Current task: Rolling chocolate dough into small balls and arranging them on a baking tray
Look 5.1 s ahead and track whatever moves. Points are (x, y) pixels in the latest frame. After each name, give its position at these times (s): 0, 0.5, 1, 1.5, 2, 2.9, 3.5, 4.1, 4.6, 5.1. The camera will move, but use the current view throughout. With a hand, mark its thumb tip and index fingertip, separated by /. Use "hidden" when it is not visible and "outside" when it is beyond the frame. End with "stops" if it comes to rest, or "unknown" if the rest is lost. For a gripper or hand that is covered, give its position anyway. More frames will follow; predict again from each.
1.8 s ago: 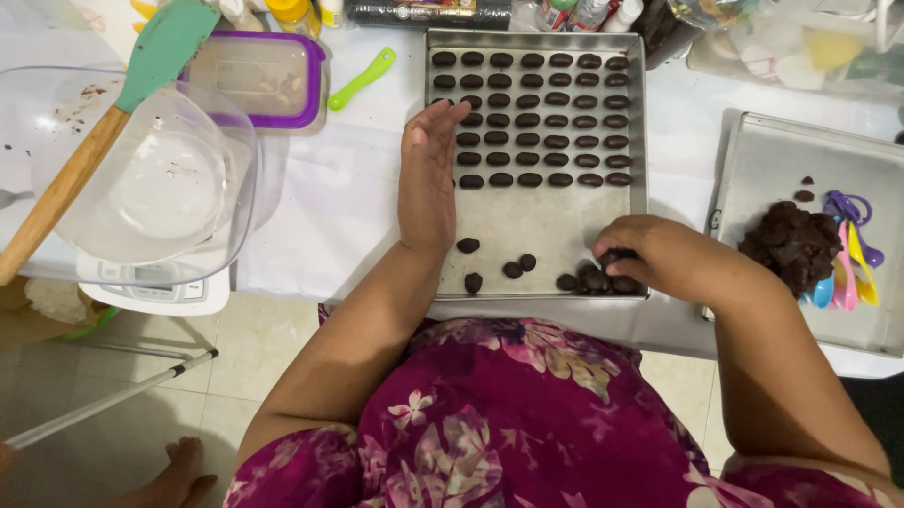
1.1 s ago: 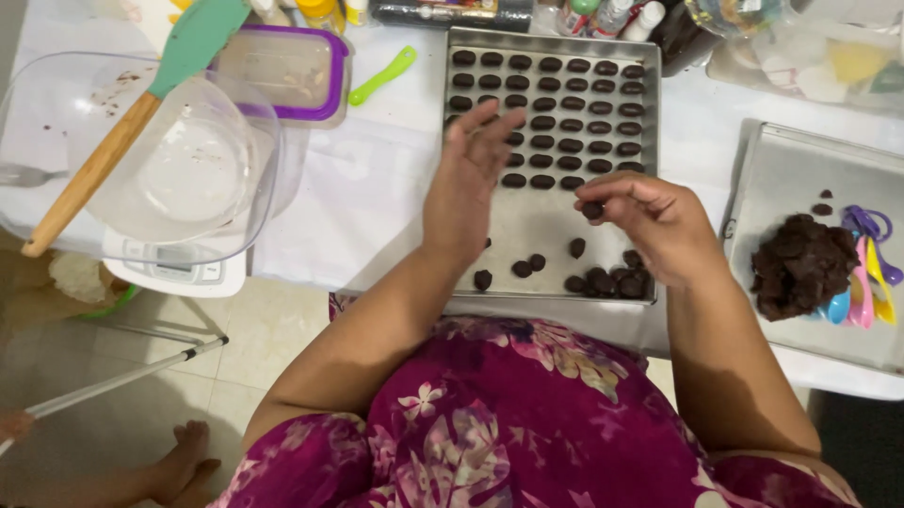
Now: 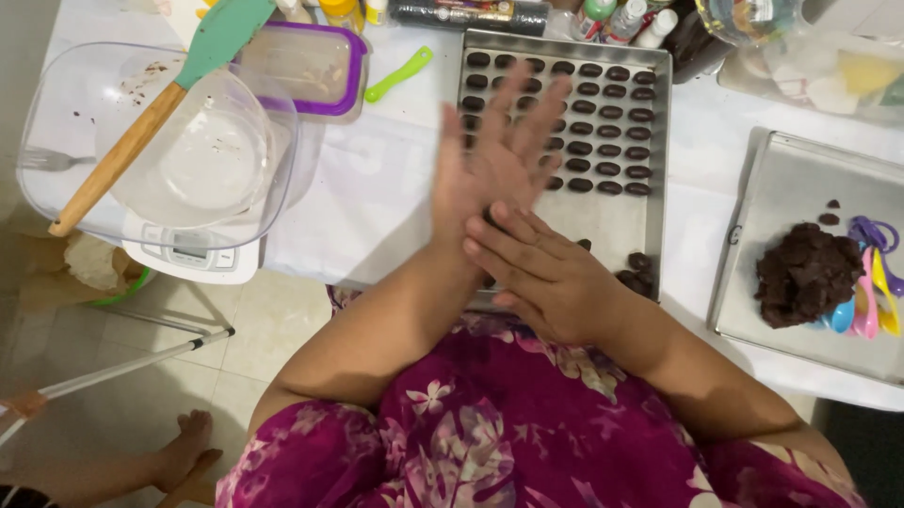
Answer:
small chocolate dough piece: (490, 216) (496, 210) (503, 204) (509, 197) hidden hidden (498, 216) hidden hidden hidden
left hand: (438, 106)/(521, 64) (443, 116)/(541, 76) (456, 121)/(554, 93) (439, 114)/(528, 75) (491, 127)/(573, 102) (445, 110)/(540, 75) (436, 109)/(526, 69) (461, 115)/(565, 92) (465, 118)/(558, 89) (465, 122)/(550, 93)
right hand: (493, 298)/(472, 245) (532, 234)/(527, 176) (489, 293)/(472, 242) (531, 249)/(525, 189) (494, 300)/(479, 235) (508, 310)/(493, 250) (525, 287)/(504, 234) (520, 293)/(504, 237) (513, 284)/(508, 228) (519, 264)/(516, 202)

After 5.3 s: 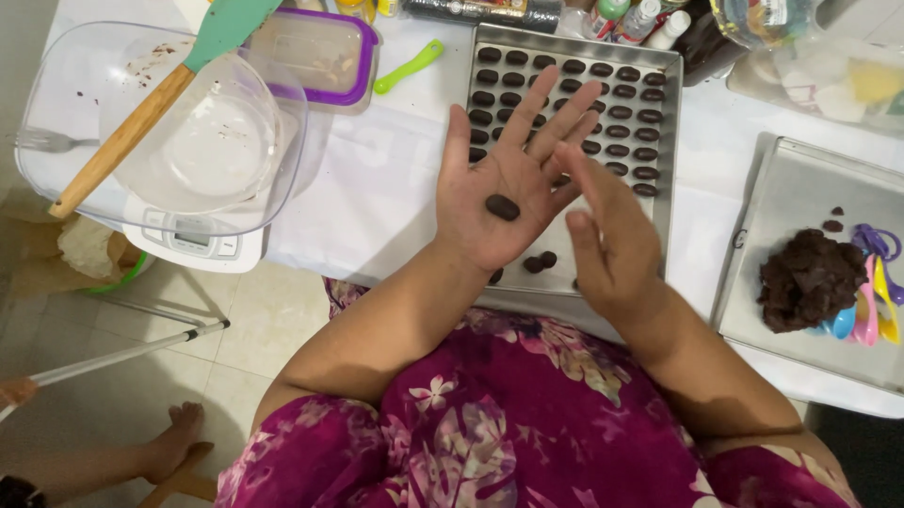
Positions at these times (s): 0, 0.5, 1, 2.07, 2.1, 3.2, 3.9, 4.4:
small chocolate dough piece: (501, 207) (535, 150) (550, 164) (472, 194) (472, 194) hidden hidden hidden
small chocolate dough piece: hidden (494, 236) (494, 236) (494, 236) (494, 236) hidden (518, 190) hidden
left hand: (451, 103)/(553, 71) (397, 80)/(484, 18) (339, 79)/(408, 16) (340, 77)/(406, 13) (339, 75)/(405, 12) (492, 109)/(583, 87) (471, 110)/(565, 79) (460, 102)/(548, 64)
right hand: (574, 215)/(575, 156) (534, 161)/(526, 134) (546, 181)/(539, 147) (498, 194)/(484, 190) (503, 198)/(487, 195) (518, 241)/(514, 178) (527, 232)/(534, 165) (504, 303)/(484, 246)

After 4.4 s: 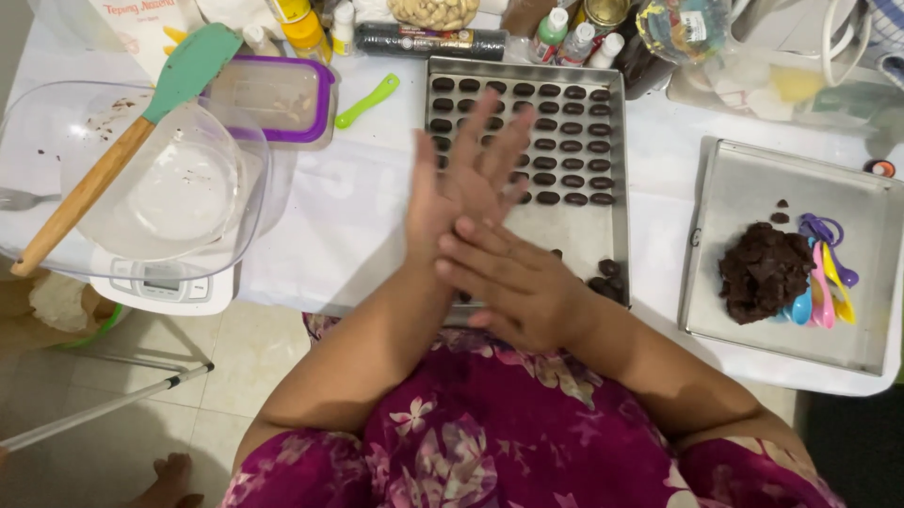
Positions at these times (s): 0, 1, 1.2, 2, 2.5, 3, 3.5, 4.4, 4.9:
small chocolate dough piece: hidden hidden (467, 207) (476, 207) (483, 208) hidden hidden (460, 230) (467, 218)
left hand: (410, 133)/(491, 92) (420, 135)/(505, 91) (384, 127)/(467, 73) (421, 138)/(512, 97) (392, 133)/(483, 77) (426, 143)/(512, 102) (424, 136)/(517, 104) (396, 128)/(492, 86) (362, 126)/(441, 60)
right hand: (470, 321)/(445, 267) (463, 323)/(435, 266) (490, 261)/(482, 202) (465, 324)/(438, 269) (505, 255)/(500, 192) (457, 319)/(441, 262) (502, 282)/(485, 207) (519, 283)/(513, 219) (467, 234)/(455, 202)

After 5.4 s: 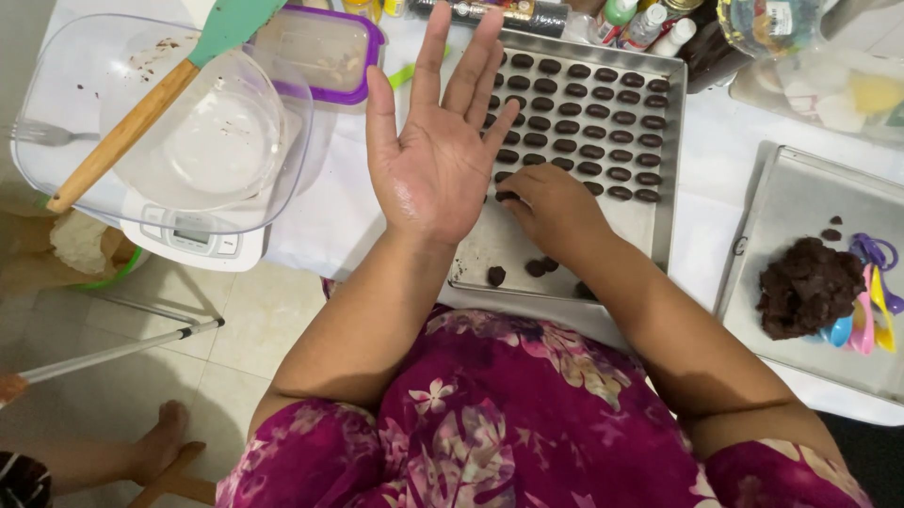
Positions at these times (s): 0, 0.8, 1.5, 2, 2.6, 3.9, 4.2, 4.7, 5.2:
small chocolate dough piece: (496, 275) (514, 240) (537, 196) (530, 191) hidden (552, 183) hidden hidden hidden
left hand: (372, 74)/(442, 10) (379, 72)/(444, 12) (485, 102)/(562, 74) (442, 91)/(538, 38) (473, 94)/(572, 51) (485, 100)/(575, 61) (505, 103)/(593, 76) (465, 68)/(554, 26) (514, 96)/(607, 79)
right hand: (508, 202)/(500, 191) (516, 278)/(471, 285) (541, 206)/(535, 176) (540, 250)/(530, 195) (542, 227)/(542, 168) (550, 222)/(553, 158) (528, 228)/(555, 156) (541, 260)/(530, 190) (517, 214)/(557, 143)

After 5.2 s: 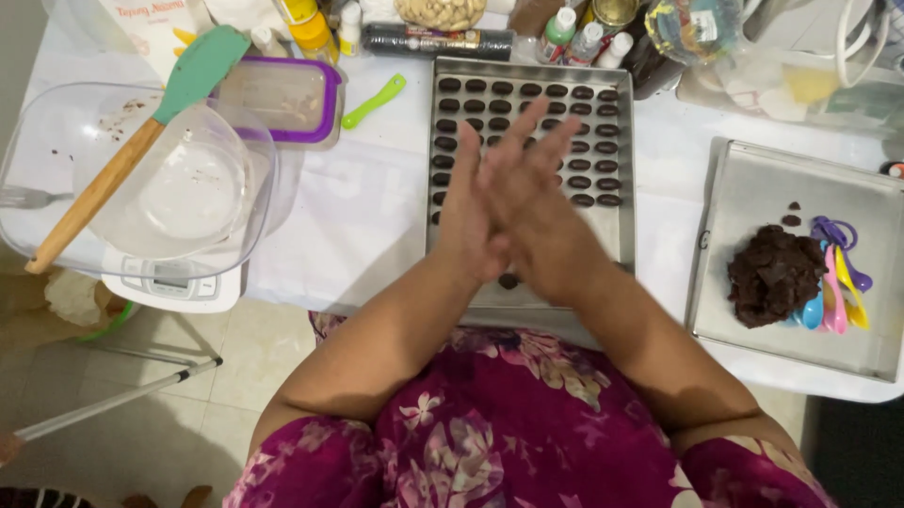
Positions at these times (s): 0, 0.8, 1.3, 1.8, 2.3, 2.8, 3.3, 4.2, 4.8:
small chocolate dough piece: hidden hidden hidden (481, 212) (515, 181) (501, 216) stops
left hand: (457, 125)/(545, 100) (430, 123)/(531, 90) (438, 121)/(536, 91) (420, 121)/(514, 81) (370, 125)/(448, 60) (345, 121)/(411, 57) (359, 123)/(424, 60) (398, 133)/(442, 96) (397, 133)/(443, 95)
right hand: (471, 234)/(490, 168) (500, 294)/(481, 240) (502, 281)/(494, 222) (567, 228)/(565, 159) (510, 196)/(509, 169) (500, 221)/(499, 210) (499, 222)/(502, 214) (501, 211)/(497, 207) (503, 211)/(498, 205)

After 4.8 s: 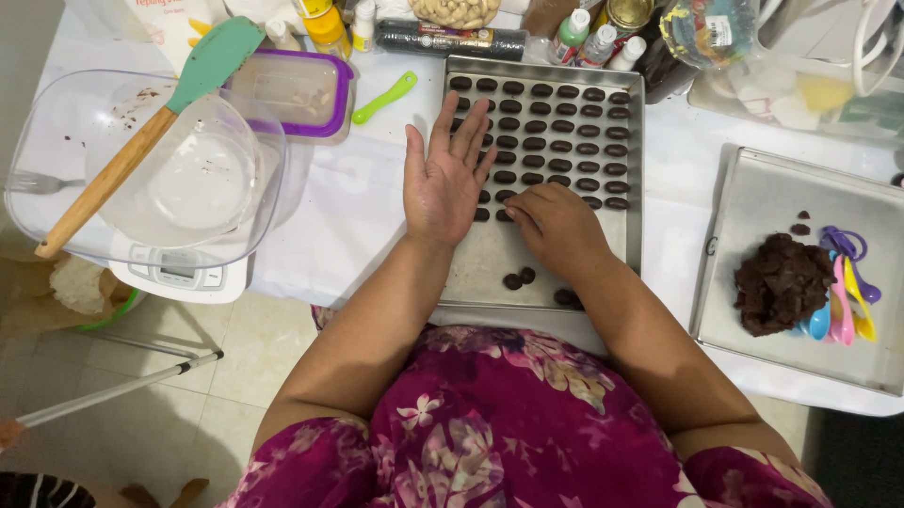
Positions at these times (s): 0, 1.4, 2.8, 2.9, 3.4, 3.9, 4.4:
small chocolate dough piece: (527, 275) (527, 275) hidden hidden hidden (551, 229) hidden
left hand: (407, 129)/(454, 93) (406, 130)/(453, 93) (325, 104)/(390, 45) (326, 105)/(393, 46) (334, 107)/(400, 50) (388, 113)/(455, 65) (385, 114)/(450, 63)
right hand: (510, 210)/(505, 205) (510, 211)/(507, 205) (524, 293)/(496, 281) (527, 295)/(503, 283) (532, 293)/(502, 275) (550, 236)/(543, 217) (525, 294)/(502, 285)

